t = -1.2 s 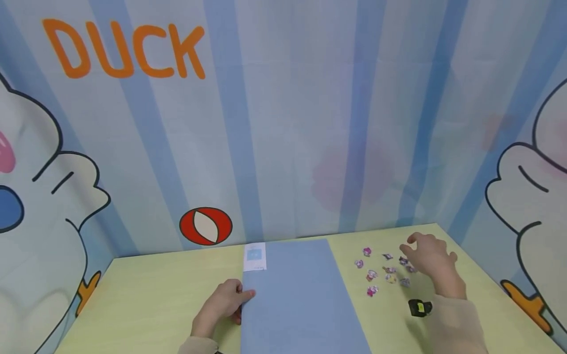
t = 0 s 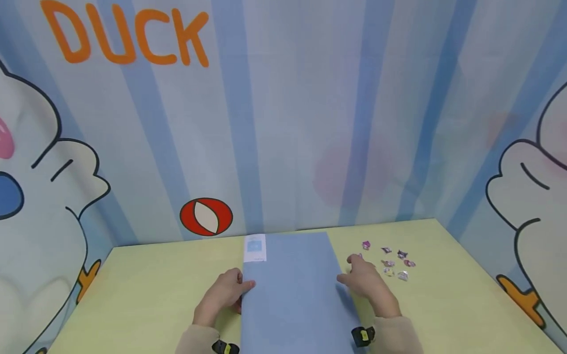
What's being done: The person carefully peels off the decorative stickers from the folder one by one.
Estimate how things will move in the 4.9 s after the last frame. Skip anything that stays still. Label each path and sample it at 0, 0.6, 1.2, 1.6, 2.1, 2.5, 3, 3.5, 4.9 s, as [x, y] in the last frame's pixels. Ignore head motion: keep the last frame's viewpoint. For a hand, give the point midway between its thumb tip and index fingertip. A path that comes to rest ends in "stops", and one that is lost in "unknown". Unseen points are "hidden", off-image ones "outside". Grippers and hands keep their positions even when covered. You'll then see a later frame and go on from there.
light blue folder: [296, 292] [296, 292] [296, 290] [296, 290] [297, 288] [300, 284] [307, 275] [316, 275] [301, 261]
left hand: [251, 278] [252, 276] [251, 276] [252, 276] [252, 277] [252, 277] [280, 259] [306, 227] [273, 227]
right hand: [339, 262] [338, 266] [339, 260] [340, 259] [339, 270] [329, 265] [321, 243] [307, 229] [332, 217]

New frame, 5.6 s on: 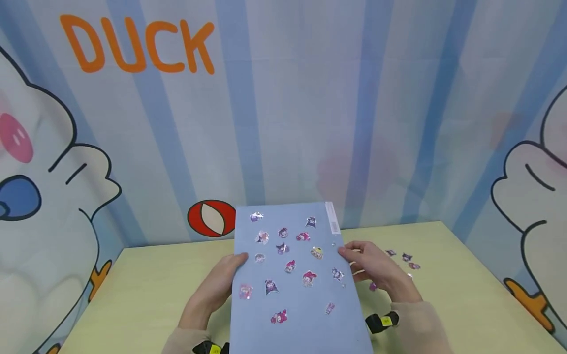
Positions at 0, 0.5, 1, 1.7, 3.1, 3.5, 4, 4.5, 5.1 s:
light blue folder: [293, 275] [295, 280] [295, 286] stops
pink and white bunny sticker: [309, 278] [308, 284] [305, 290] [306, 291] [307, 291] [307, 291] [307, 292] [301, 286] [273, 275]
pale lilac round sticker: [260, 258] [264, 265] [263, 275] [265, 279] stops
narrow pink character sticker: [291, 266] [291, 272] [289, 279] stops
dark purple character sticker: [270, 287] [272, 292] [272, 298] stops
left hand: [256, 245] [250, 259] [250, 268] [247, 269] [303, 279] [304, 282] [302, 281] [299, 273] [272, 263]

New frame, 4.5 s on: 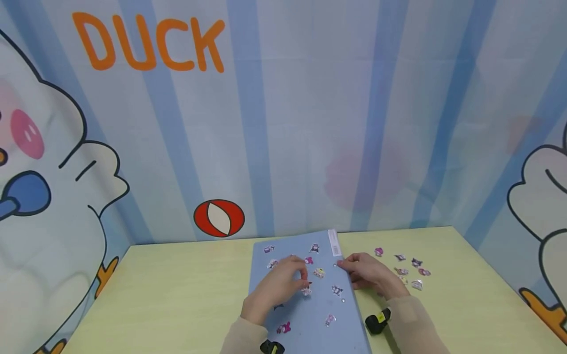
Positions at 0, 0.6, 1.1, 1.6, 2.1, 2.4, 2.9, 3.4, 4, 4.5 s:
pink and white bunny sticker: [307, 289] [279, 277] [227, 285] [208, 295] stops
left hand: [305, 276] [278, 265] [231, 272] [213, 282] [209, 284] [207, 282] [218, 278] [257, 274] [270, 273] [269, 272]

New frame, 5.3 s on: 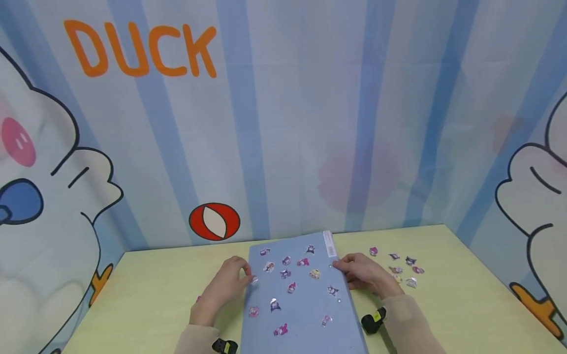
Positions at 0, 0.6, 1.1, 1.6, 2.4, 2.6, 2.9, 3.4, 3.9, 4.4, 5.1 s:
pale lilac round sticker: [253, 280] [208, 289] [186, 294] [182, 299] stops
left hand: [253, 270] [210, 278] [190, 283] [186, 288] [218, 277] [235, 278] [257, 279] [297, 275] [295, 280] stops

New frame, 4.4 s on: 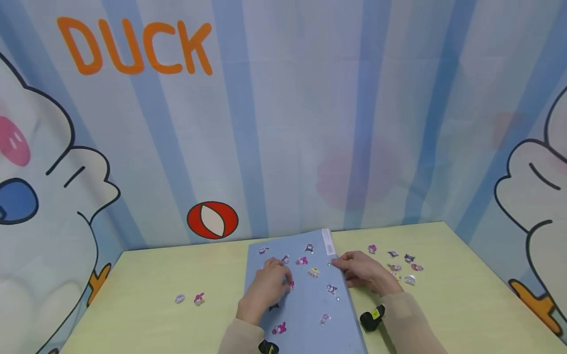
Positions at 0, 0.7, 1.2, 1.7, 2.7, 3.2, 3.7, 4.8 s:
narrow pink character sticker: [291, 285] [292, 286] [290, 287] [252, 280] [216, 287] stops
left hand: [289, 277] [290, 277] [289, 274] [253, 268] [220, 277] [219, 279] [222, 275] [268, 288]

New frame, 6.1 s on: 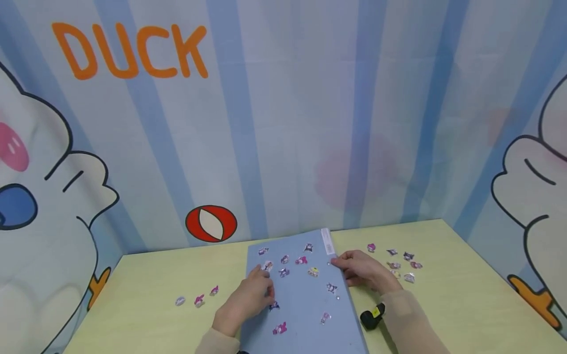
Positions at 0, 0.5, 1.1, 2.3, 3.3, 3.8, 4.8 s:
dark purple character sticker: [274, 305] [272, 303] [256, 299] [174, 314] stops
left hand: [273, 291] [272, 289] [256, 283] [182, 297] [182, 294] [226, 287] [254, 299]

